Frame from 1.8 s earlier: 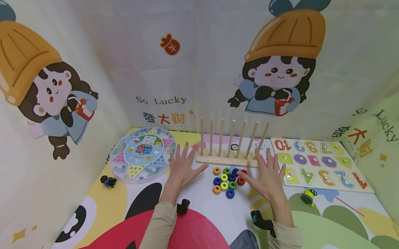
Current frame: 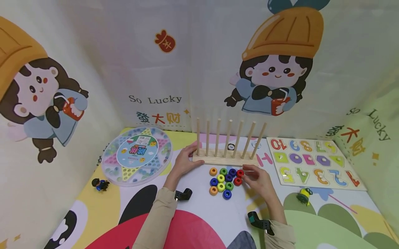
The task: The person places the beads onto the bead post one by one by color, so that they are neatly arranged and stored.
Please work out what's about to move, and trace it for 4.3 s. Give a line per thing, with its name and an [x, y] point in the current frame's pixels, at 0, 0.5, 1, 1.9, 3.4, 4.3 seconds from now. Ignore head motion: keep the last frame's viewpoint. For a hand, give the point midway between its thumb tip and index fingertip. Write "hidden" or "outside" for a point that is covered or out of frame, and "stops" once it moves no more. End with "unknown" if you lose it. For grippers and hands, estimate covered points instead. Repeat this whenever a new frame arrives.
red bead: [241, 174] [239, 172] [238, 159] [201, 114] [198, 154] [198, 154]
red bead: [238, 181] [238, 181] [238, 181] hidden [237, 183] [241, 163]
right hand: [243, 173] [240, 173] [239, 159] [200, 114] [239, 184] [240, 164]

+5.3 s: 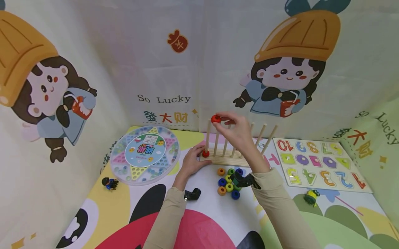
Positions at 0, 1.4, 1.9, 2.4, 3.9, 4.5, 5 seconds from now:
red bead: [216, 120] [206, 150] stops
dark indigo bead: [239, 172] [239, 172] [239, 172] [239, 170] [221, 120] [214, 154] [214, 154]
right hand: [215, 120] [234, 152] [242, 172] [240, 172] [220, 121] [233, 137] [239, 169]

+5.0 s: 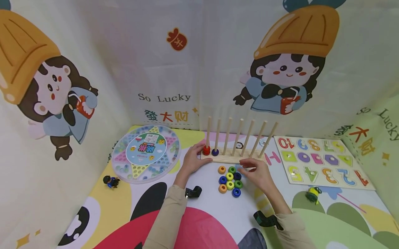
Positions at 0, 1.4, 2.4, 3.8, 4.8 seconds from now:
dark indigo bead: [237, 176] [242, 160] [225, 119] [215, 149] [215, 149]
right hand: [240, 167] [242, 161] [225, 120] [232, 152] [233, 170]

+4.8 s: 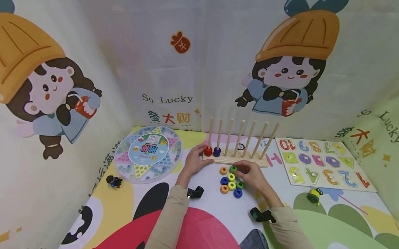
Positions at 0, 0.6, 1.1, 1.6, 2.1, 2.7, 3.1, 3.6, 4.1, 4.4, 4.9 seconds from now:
green bead: [233, 169] [236, 149] [235, 127] [235, 115] [234, 117] [225, 154] stops
right hand: [234, 170] [236, 151] [237, 129] [235, 115] [235, 116] [240, 118] [247, 139] [251, 156] [248, 171] [244, 183] [240, 186]

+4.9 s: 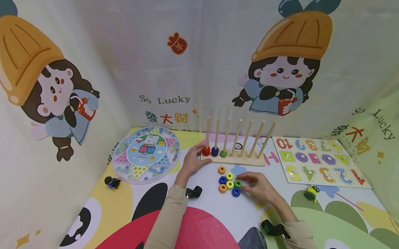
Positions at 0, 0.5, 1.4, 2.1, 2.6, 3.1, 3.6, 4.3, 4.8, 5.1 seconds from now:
green bead: [238, 184] [238, 180] [238, 150] [233, 119] [229, 115] [222, 150] stops
right hand: [238, 185] [238, 182] [239, 152] [236, 119] [233, 115] [231, 117] [238, 129] [235, 165] [230, 177] [229, 177]

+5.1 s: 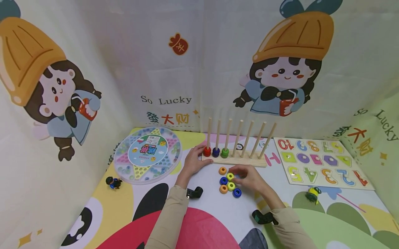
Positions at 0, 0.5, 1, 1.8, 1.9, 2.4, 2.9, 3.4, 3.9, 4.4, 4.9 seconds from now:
yellow bead: [231, 177] [232, 170] [239, 154] [245, 121] [245, 119] [243, 119] [233, 155] stops
right hand: [230, 178] [233, 171] [239, 155] [247, 121] [247, 118] [245, 118] [253, 119] [250, 143] [242, 163] [233, 178] [229, 188]

